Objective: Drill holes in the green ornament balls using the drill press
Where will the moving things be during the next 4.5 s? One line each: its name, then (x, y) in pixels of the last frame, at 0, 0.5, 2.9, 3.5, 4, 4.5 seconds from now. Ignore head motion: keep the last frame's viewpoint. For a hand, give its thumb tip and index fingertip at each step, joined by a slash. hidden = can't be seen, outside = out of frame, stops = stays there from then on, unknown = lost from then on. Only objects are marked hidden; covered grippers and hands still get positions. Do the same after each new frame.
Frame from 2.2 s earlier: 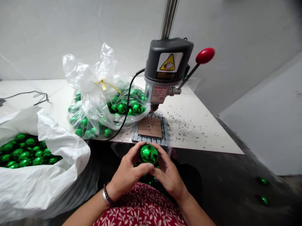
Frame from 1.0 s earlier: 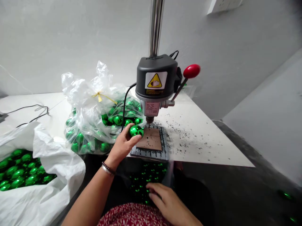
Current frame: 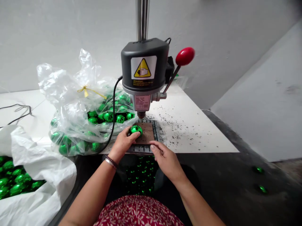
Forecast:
drill press lever with red knob: (185, 56) (185, 56) hidden (188, 109) (185, 119) (191, 110)
green ornament ball: (136, 131) (136, 129) (142, 130) stops
left hand: (139, 132)/(137, 128) (141, 131)/(136, 125) (145, 136)/(142, 126) stops

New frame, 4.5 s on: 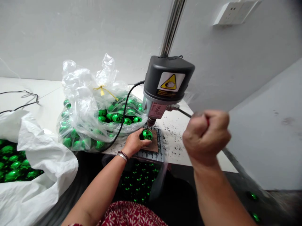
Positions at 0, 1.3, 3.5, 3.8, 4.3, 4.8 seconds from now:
drill press lever with red knob: (205, 124) (215, 91) (214, 96) stops
green ornament ball: hidden hidden hidden hidden (117, 117) (135, 137)
left hand: (150, 142)/(147, 132) (121, 121)/(117, 117) (111, 112)/(113, 113) (115, 120)/(117, 111) (116, 109)/(120, 110) (139, 138)/(136, 134)
right hand: (196, 113)/(193, 116) (210, 74)/(197, 90) (205, 85)/(199, 93) (204, 85)/(200, 95) (203, 87)/(201, 97) (206, 86)/(202, 94)

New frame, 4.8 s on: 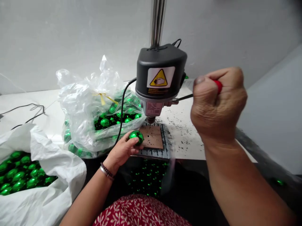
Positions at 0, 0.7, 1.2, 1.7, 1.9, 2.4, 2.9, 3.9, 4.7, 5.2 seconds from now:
drill press lever with red knob: (215, 87) (216, 87) (217, 87) (212, 111) (209, 117) (200, 129) (214, 92) stops
green ornament ball: (136, 138) (143, 132) (149, 133) (150, 133) (150, 133) (150, 133) (149, 134) hidden hidden hidden
green ornament ball: hidden hidden hidden hidden hidden hidden hidden hidden (123, 123) (142, 136)
left hand: (141, 139)/(138, 134) (148, 134)/(143, 127) (153, 139)/(150, 126) (154, 140)/(150, 127) (154, 140)/(151, 128) (154, 140)/(151, 129) (153, 141)/(150, 131) (135, 128)/(128, 117) (129, 126)/(123, 117) (142, 134)/(142, 129)
right hand: (203, 76)/(200, 85) (199, 76)/(207, 87) (202, 76)/(206, 85) (198, 101)/(198, 106) (197, 109)/(197, 113) (190, 123)/(190, 124) (202, 87)/(198, 94) (201, 82)/(197, 88) unknown

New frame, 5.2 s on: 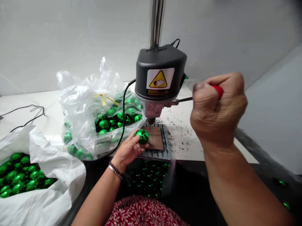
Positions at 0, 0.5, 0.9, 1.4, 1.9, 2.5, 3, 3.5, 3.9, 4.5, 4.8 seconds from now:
drill press lever with red knob: (216, 92) (215, 92) (215, 94) (215, 94) (215, 95) (212, 113) (204, 127) (209, 116) (215, 86) (216, 86) (217, 87)
green ornament ball: (142, 137) (142, 134) (146, 133) (144, 131) (148, 134) (149, 135) (149, 135) (149, 135) (147, 156) hidden hidden
left hand: (142, 136)/(142, 130) (144, 139)/(140, 127) (147, 139)/(146, 126) (148, 133)/(143, 127) (152, 141)/(148, 128) (153, 141)/(149, 129) (153, 141)/(149, 128) (153, 141)/(149, 132) (149, 165)/(148, 148) (127, 119)/(121, 116) (118, 120)/(108, 110)
right hand: (199, 85)/(196, 90) (200, 83)/(200, 90) (201, 83)/(200, 91) (200, 81)/(199, 92) (201, 83)/(201, 93) (195, 103)/(198, 109) (192, 118)/(194, 121) (195, 110)/(195, 112) (200, 73)/(199, 85) (200, 77)/(198, 87) (201, 77)/(199, 88)

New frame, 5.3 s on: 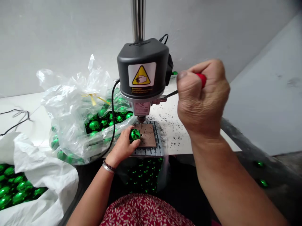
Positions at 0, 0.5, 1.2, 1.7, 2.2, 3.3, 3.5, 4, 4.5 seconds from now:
drill press lever with red knob: (199, 80) (199, 83) (199, 85) (199, 93) (193, 114) (198, 86) (199, 85) (199, 90) (198, 93)
green ornament ball: (135, 136) (136, 134) (138, 131) (142, 132) (142, 133) (140, 135) (139, 149) hidden hidden
left hand: (138, 140)/(135, 128) (139, 138)/(135, 127) (141, 136)/(139, 124) (145, 139)/(142, 125) (145, 140)/(142, 126) (144, 142)/(141, 129) (140, 159)/(140, 139) (98, 126)/(97, 123) unknown
right hand: (183, 70)/(183, 80) (186, 69)/(185, 82) (185, 74)/(187, 85) (184, 84)/(185, 92) (180, 107)/(185, 112) (183, 78)/(184, 86) (183, 77)/(184, 86) (180, 84)/(183, 89) (180, 85)/(182, 91)

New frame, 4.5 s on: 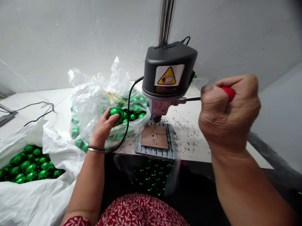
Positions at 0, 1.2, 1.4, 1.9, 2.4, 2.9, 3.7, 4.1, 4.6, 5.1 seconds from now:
drill press lever with red knob: (226, 95) (227, 97) (227, 97) (226, 100) (220, 113) (218, 114) (221, 109) (216, 118) (205, 132) (226, 85)
green ornament ball: hidden (151, 131) (152, 133) (154, 133) (154, 133) (155, 134) (154, 133) (155, 133) (155, 133) (151, 149)
right hand: (207, 86)/(208, 93) (209, 85)/(210, 93) (210, 87)/(210, 92) (209, 93)/(209, 98) (206, 105)/(208, 108) (205, 107)/(208, 109) (205, 103)/(209, 106) (201, 109)/(206, 113) (194, 122)/(197, 123) (206, 78)/(210, 84)

